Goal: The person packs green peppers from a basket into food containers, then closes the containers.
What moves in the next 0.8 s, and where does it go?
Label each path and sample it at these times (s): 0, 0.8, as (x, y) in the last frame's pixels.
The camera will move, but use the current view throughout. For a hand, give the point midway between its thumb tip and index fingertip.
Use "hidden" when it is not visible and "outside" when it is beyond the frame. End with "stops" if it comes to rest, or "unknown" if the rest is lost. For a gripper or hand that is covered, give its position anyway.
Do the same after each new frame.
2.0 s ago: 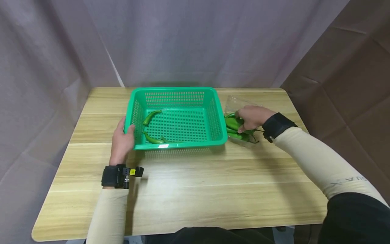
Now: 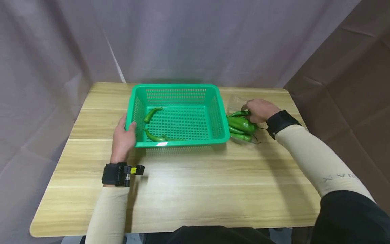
right hand: (250, 115) (225, 103)

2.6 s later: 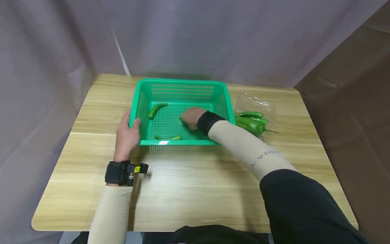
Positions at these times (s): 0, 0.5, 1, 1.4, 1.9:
slim curved green pepper: (182, 120) (183, 120) (183, 120) (190, 116) (234, 97)
right hand: (198, 125) (198, 125) (199, 124) (205, 118) (248, 105)

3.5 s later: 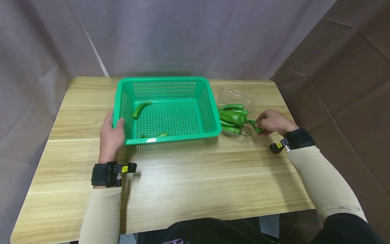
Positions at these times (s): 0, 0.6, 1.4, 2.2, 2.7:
slim curved green pepper: (256, 125) (249, 127) (246, 129) stops
right hand: (261, 125) (256, 124) (253, 126) (255, 120) (229, 96)

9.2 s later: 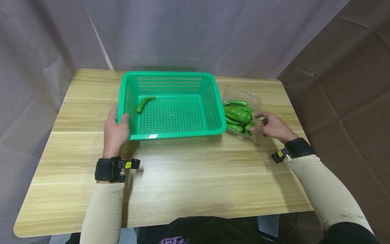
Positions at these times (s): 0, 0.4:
right hand: (257, 122) (257, 106)

